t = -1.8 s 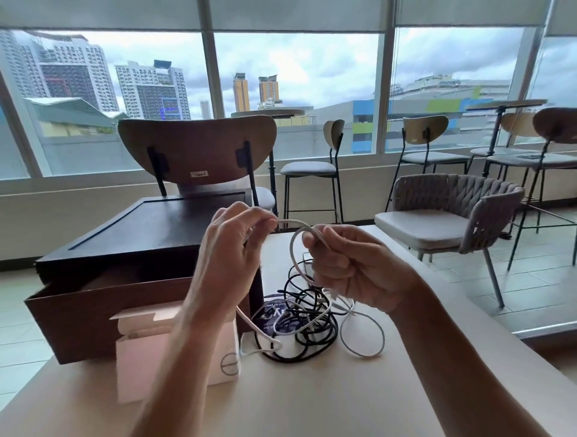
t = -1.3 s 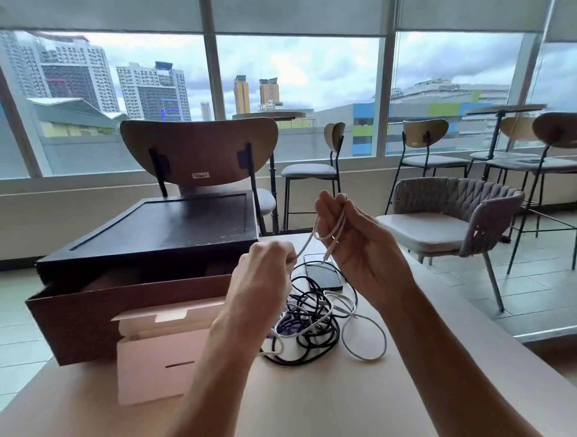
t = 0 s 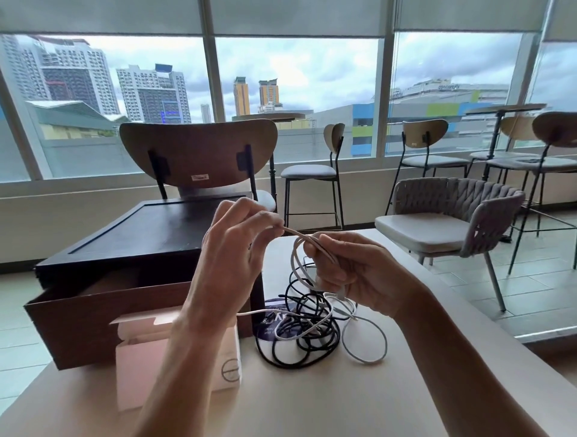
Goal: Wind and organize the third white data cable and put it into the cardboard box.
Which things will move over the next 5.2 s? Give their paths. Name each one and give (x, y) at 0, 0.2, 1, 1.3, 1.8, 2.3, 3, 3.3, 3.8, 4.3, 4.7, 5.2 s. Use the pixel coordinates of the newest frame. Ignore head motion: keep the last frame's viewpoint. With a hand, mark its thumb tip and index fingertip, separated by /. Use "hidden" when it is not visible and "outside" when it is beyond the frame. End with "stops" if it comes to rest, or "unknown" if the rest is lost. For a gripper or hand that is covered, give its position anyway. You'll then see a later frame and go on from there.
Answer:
white data cable: (307, 254) (313, 250) (362, 208) (372, 210) (365, 221) (327, 241) (291, 271) (297, 273) (307, 259) (319, 237) (335, 230) (349, 232)
left hand: (280, 228)/(281, 221) (270, 226)/(270, 217) (300, 259)/(304, 250) (287, 258)/(299, 253) (310, 269)/(313, 274) (288, 243)/(295, 244) (216, 200)/(257, 202) (242, 212)/(261, 205) (287, 238)/(290, 237) (286, 240)/(292, 235) (309, 263)/(314, 240) (332, 277)/(330, 288)
right hand: (319, 240)/(307, 255) (329, 232)/(321, 245) (376, 204)/(368, 180) (389, 198)/(371, 180) (372, 213)/(363, 200) (332, 227)/(317, 220) (302, 269)/(282, 282) (311, 252)/(285, 266) (321, 237)/(292, 254) (335, 226)/(307, 221) (355, 214)/(333, 203) (353, 217)/(338, 209)

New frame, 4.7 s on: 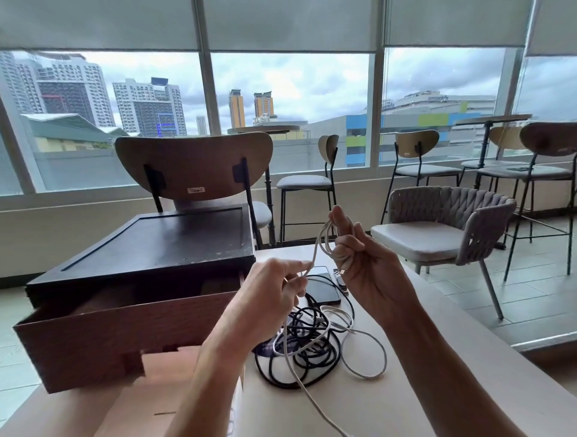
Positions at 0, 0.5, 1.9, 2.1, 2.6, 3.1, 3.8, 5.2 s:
white data cable: (332, 243) (346, 245) (298, 260) (292, 253) (295, 274) (294, 275) (298, 278) (305, 292)
left hand: (306, 277)/(311, 254) (329, 292)/(328, 302) (293, 263)/(306, 253) (288, 259)/(302, 253) (286, 256)/(294, 264) (283, 250)/(293, 257) (289, 255)/(300, 261) (265, 249)/(266, 256)
right hand: (351, 227)/(329, 217) (349, 230)/(334, 222) (314, 243)/(286, 257) (307, 241)/(284, 258) (302, 255)/(297, 257) (334, 235)/(330, 221) (336, 242)/(328, 249) (309, 269)/(302, 280)

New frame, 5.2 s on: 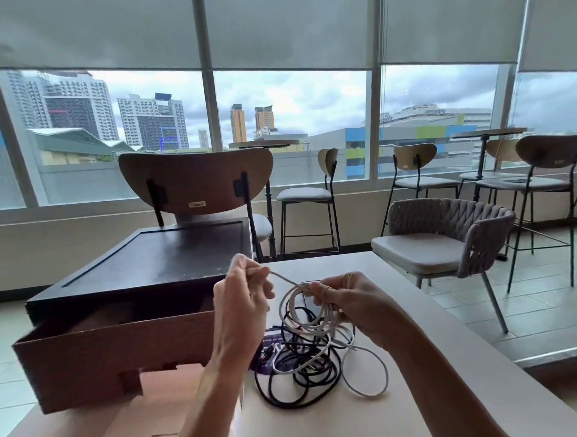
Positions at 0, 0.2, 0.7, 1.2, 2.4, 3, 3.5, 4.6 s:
white data cable: (305, 308) (305, 304) (302, 294) (315, 251) (284, 255) (252, 257) (282, 271) (252, 339)
small white cardboard box: (171, 407) (171, 407) (171, 407) (171, 407) (171, 407) (171, 407) (171, 407) outside
left hand: (265, 266)/(266, 272) (206, 256)/(209, 262) (182, 250)/(184, 253) (247, 277)/(245, 273) (283, 263)/(284, 263) (246, 258)/(249, 258) (269, 263)/(280, 264) outside/(152, 413)
right hand: (308, 285)/(302, 296) (307, 286)/(299, 297) (311, 285)/(310, 274) (331, 268)/(325, 232) (283, 278)/(284, 263) (304, 269)/(306, 270) (304, 257)/(307, 243) (261, 345)/(248, 319)

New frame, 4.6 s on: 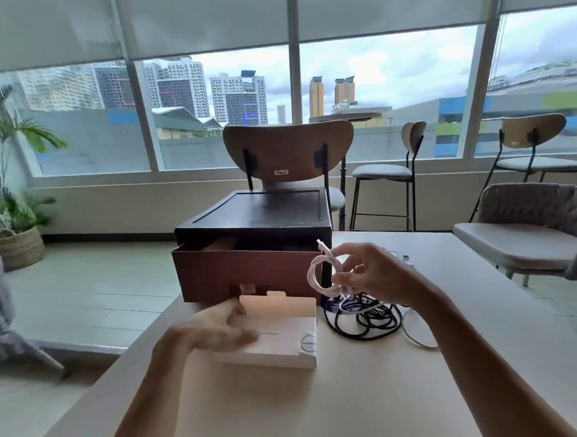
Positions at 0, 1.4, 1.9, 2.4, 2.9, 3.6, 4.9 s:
white data cable: (326, 274) (319, 315) hidden hidden hidden hidden hidden
small white cardboard box: (270, 333) (314, 326) (313, 323) (322, 323) (324, 324) (323, 325) (324, 330)
left hand: (260, 334)/(249, 314) (303, 343)/(285, 279) (299, 339)/(278, 277) (295, 330)/(279, 300) (297, 324)/(280, 301) (295, 321)/(281, 280) (292, 316)/(278, 304)
right hand: (334, 279)/(324, 258) (344, 309)/(343, 309) (371, 300)/(358, 299) (367, 296)/(360, 302) (376, 296)/(367, 298) (375, 302)/(370, 283) (371, 313)/(372, 300)

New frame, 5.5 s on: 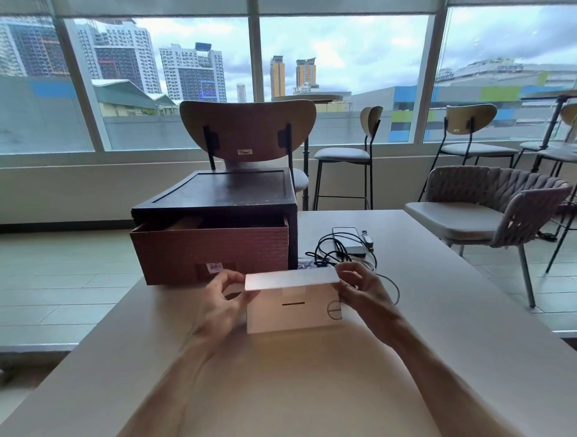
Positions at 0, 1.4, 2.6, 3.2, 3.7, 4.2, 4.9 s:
small white cardboard box: (294, 301) (296, 258) (297, 206) (294, 209) (305, 197) (277, 198) (236, 200)
left hand: (261, 287)/(250, 281) (294, 228)/(288, 207) (299, 200)/(289, 180) (296, 202)/(293, 181) (298, 204)/(284, 166) (277, 180)/(277, 174) (225, 172)/(231, 190)
right hand: (332, 281)/(333, 273) (320, 204)/(312, 210) (309, 190)/(313, 169) (306, 190)/(311, 171) (321, 179)/(329, 161) (293, 184)/(280, 189) (259, 192)/(250, 190)

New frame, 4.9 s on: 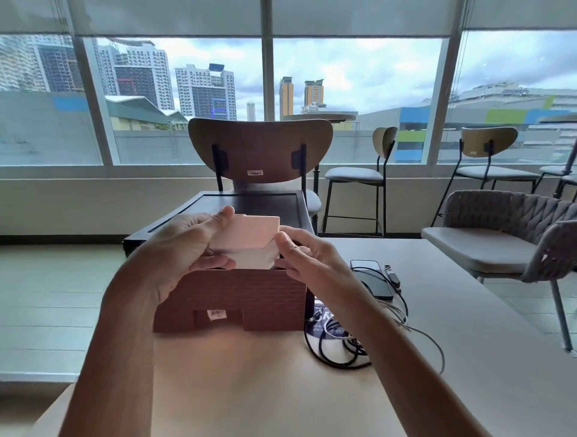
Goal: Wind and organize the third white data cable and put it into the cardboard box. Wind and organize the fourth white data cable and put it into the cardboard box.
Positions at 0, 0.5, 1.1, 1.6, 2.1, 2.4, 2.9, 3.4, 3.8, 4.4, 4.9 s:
small white cardboard box: (246, 241) (268, 255) (274, 263) stops
white data cable: (396, 324) (396, 324) (396, 324) (396, 324) (400, 330) (405, 334) (432, 279) (422, 243) (386, 241) (371, 237) (362, 241)
left hand: (235, 207)/(242, 228) (258, 256)/(264, 248) (251, 255)/(258, 256) (260, 287)/(259, 254) (313, 265)/(312, 246) (371, 335)/(369, 322) (361, 267)/(362, 267) (335, 213)/(334, 212) (338, 231)/(342, 217) (377, 261)/(370, 241) (330, 239)/(333, 236)
right hand: (277, 235)/(265, 232) (283, 254)/(282, 243) (295, 257)/(292, 253) (333, 247)/(328, 240) (392, 313)/(385, 305) (393, 328)/(389, 317) (417, 273)/(416, 275) (445, 231)/(444, 232) (411, 225)/(407, 227) (398, 199)/(389, 197) (389, 231)/(386, 239)

